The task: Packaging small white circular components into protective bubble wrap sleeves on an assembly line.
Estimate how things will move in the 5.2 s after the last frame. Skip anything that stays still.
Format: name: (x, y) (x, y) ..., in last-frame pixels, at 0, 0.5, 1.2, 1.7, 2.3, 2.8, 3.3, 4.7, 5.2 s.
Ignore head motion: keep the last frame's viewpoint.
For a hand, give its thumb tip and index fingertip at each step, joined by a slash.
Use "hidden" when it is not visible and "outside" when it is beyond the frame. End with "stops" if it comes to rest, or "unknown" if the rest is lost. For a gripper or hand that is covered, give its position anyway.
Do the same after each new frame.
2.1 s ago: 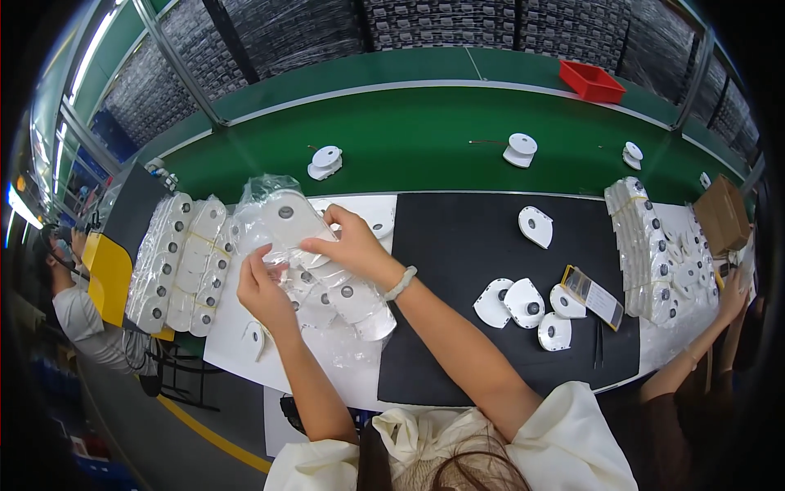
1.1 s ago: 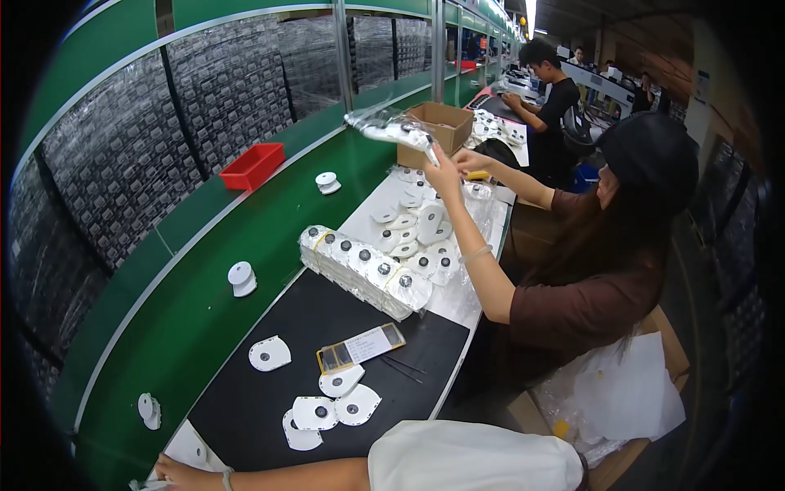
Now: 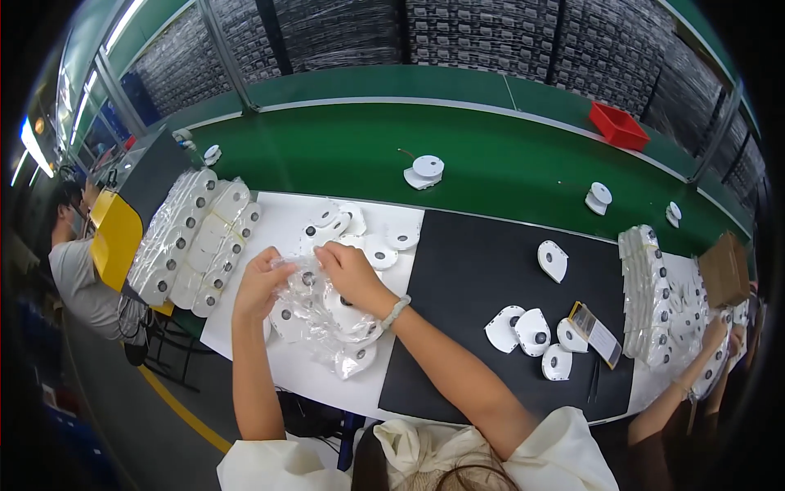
clear plastic sleeve of white discs: (321, 309) (318, 309) (284, 247) (282, 219) (278, 226) (366, 198) (427, 190) hidden hidden
clear plastic sleeve of white discs: (172, 236) (172, 236) (172, 236) (172, 236) (172, 236) (172, 236) (172, 236) (310, 222) (355, 237)
left hand: (294, 268)/(282, 269) (289, 283)/(295, 273) (248, 255)/(261, 258) (253, 238)/(273, 229) (258, 244)/(250, 240) (363, 246)/(343, 224) (400, 295)/(397, 269) (277, 275)/(258, 249) (285, 337)/(299, 320)
right hand: (322, 253)/(331, 268) (313, 239)/(326, 253) (303, 218)/(310, 234) (288, 204)/(292, 225) (301, 199)/(309, 207) (374, 177)/(338, 178) (412, 193)/(424, 177) (326, 232)/(313, 218) (379, 191)/(356, 190)

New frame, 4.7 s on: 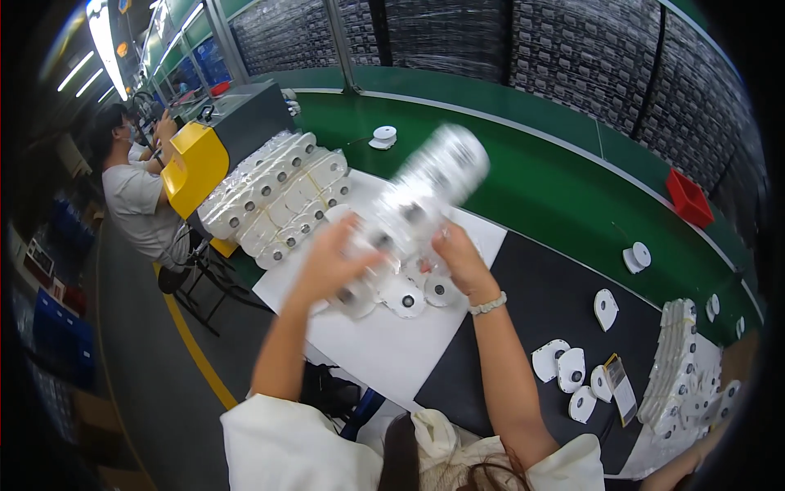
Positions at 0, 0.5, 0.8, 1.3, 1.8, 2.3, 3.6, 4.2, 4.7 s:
clear plastic sleeve of white discs: (411, 211) (447, 238) (560, 269) (439, 320) (447, 325) (457, 314) hidden (400, 208) (372, 192)
left hand: (371, 250)/(354, 221) (355, 310)/(374, 299) (333, 294)/(353, 327) (371, 227)/(407, 231) (361, 304)/(348, 254) (355, 296)/(363, 284) (375, 211)/(382, 200) (365, 249)/(377, 233) (383, 268)/(378, 262)
right hand: (431, 225)/(415, 209) (484, 203)/(460, 195) (557, 212)/(513, 193) (461, 325)/(441, 320) (469, 341)/(466, 329) (486, 337)/(471, 325) (356, 260)/(380, 243) (369, 257)/(392, 232) (402, 231)/(436, 209)

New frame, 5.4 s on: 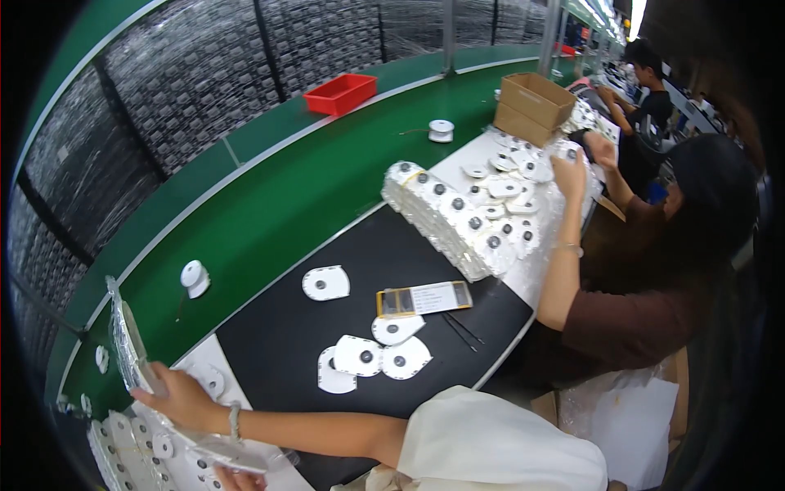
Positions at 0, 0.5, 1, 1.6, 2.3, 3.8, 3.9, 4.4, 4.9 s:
clear plastic sleeve of white discs: hidden hidden (185, 347) (200, 377) (210, 352) (210, 333) (210, 334) (206, 338) (220, 413)
clear plastic sleeve of white discs: (159, 399) (171, 390) (169, 400) (177, 439) (184, 413) (196, 405) (195, 402) (188, 402) (201, 424)
left hand: (226, 469)/(220, 459) (204, 490)/(205, 478) (212, 480)/(215, 456) (168, 484)/(156, 461) (148, 450)/(149, 440) (157, 433)/(168, 438) (156, 435)/(170, 442) (162, 438)/(167, 417) (160, 413)/(160, 403)
right hand: (139, 393)/(150, 372) (154, 393)/(157, 346) (169, 425)/(154, 376) (199, 463)/(169, 418) (182, 420)/(188, 391) (182, 379)/(190, 371) (181, 378)/(188, 370) (176, 379)/(192, 368) (178, 408)/(194, 415)

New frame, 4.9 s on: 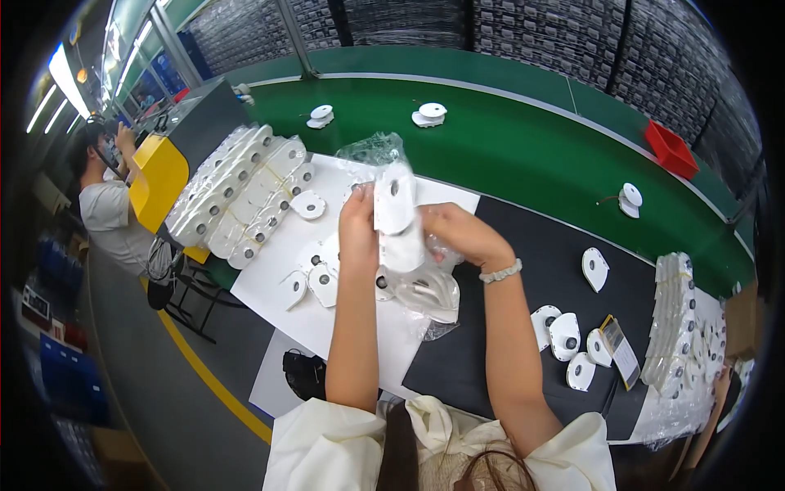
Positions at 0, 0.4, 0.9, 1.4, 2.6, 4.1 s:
clear plastic sleeve of white discs: (442, 254) hidden hidden hidden hidden (394, 194)
clear plastic sleeve of white discs: (400, 239) (377, 250) (383, 244) (353, 270) (367, 237) (362, 216)
left hand: (365, 191)/(375, 185) (359, 201)/(355, 183) (332, 195)/(350, 190) (319, 196)/(337, 204) (271, 217)/(293, 204) (338, 204)/(341, 202)
right hand: (413, 210)/(408, 228) (378, 214)/(383, 218) (375, 234)/(377, 240) (369, 235)/(376, 241) (419, 185)/(417, 194) (382, 201)/(389, 207)

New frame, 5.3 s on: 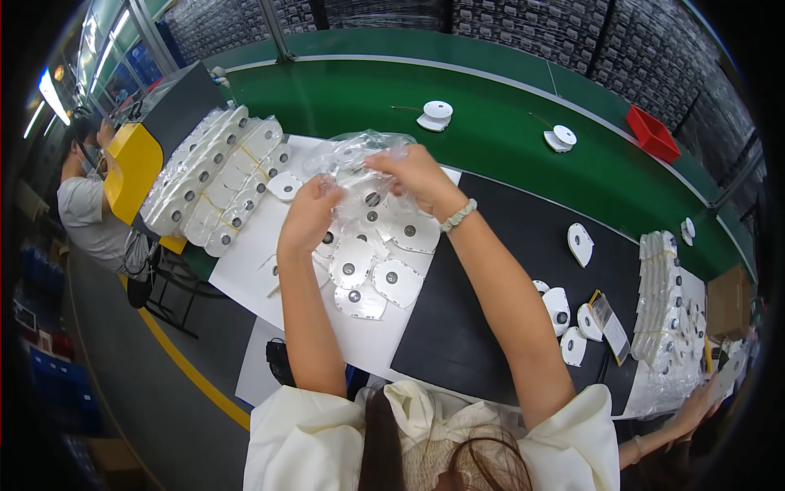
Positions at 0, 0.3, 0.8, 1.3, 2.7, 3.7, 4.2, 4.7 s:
clear plastic sleeve of white discs: (390, 166) (395, 166) (385, 120) (475, 175) (429, 155) (433, 226) (470, 245) (469, 303)
clear plastic sleeve of white discs: (353, 172) (354, 169) (364, 123) (462, 187) (405, 191) (431, 237) (467, 258) (472, 310)
clear plastic sleeve of white discs: (196, 169) (196, 169) (196, 169) (196, 169) (166, 149) (392, 199) (507, 212) (373, 299)
left hand: (340, 185)/(342, 180) (356, 200)/(356, 196) (369, 165)/(368, 139) (384, 154)/(374, 145) (151, 163)/(151, 169) (339, 283)/(320, 251) (283, 291)/(322, 292) (270, 202)/(281, 214)
right hand: (367, 161)/(370, 169) (372, 151)/(368, 158) (380, 119)/(378, 103) (475, 166)/(482, 156) (419, 164)/(419, 150) (410, 152)/(392, 145) (502, 173)/(478, 154) (419, 325)/(395, 307)

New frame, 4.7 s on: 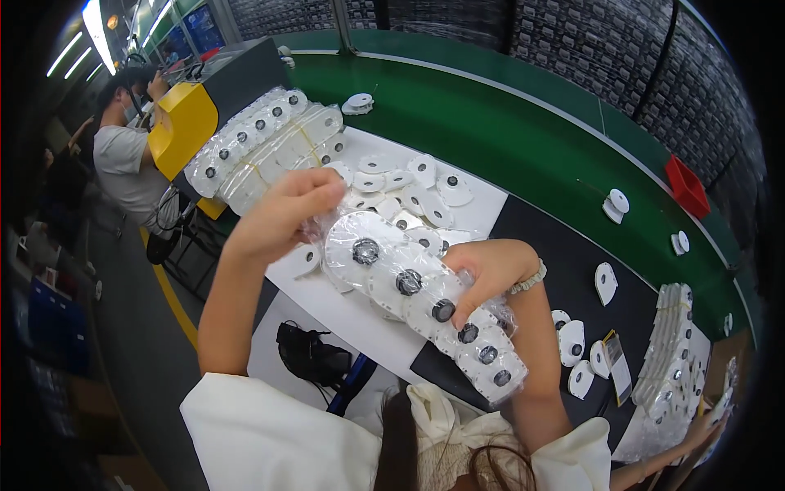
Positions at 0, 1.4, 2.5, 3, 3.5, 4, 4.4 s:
clear plastic sleeve of white discs: (504, 324) (496, 332) (533, 238) (541, 240) (536, 229) hidden hidden
clear plastic sleeve of white discs: (423, 295) (414, 297) (432, 248) (441, 225) (423, 213) (416, 196) (432, 202)
left hand: (340, 184)/(346, 199) (322, 236)/(329, 222) (386, 191)/(374, 186) (423, 225)/(398, 207) (361, 185)/(360, 182) (337, 150)/(332, 144) (377, 187)/(380, 180)
right hand: (454, 328)/(433, 308) (447, 338)/(430, 319) (442, 287)/(455, 267) (434, 254)/(457, 238) (455, 240)/(444, 210) (435, 194)/(453, 180) (438, 188)/(447, 173)

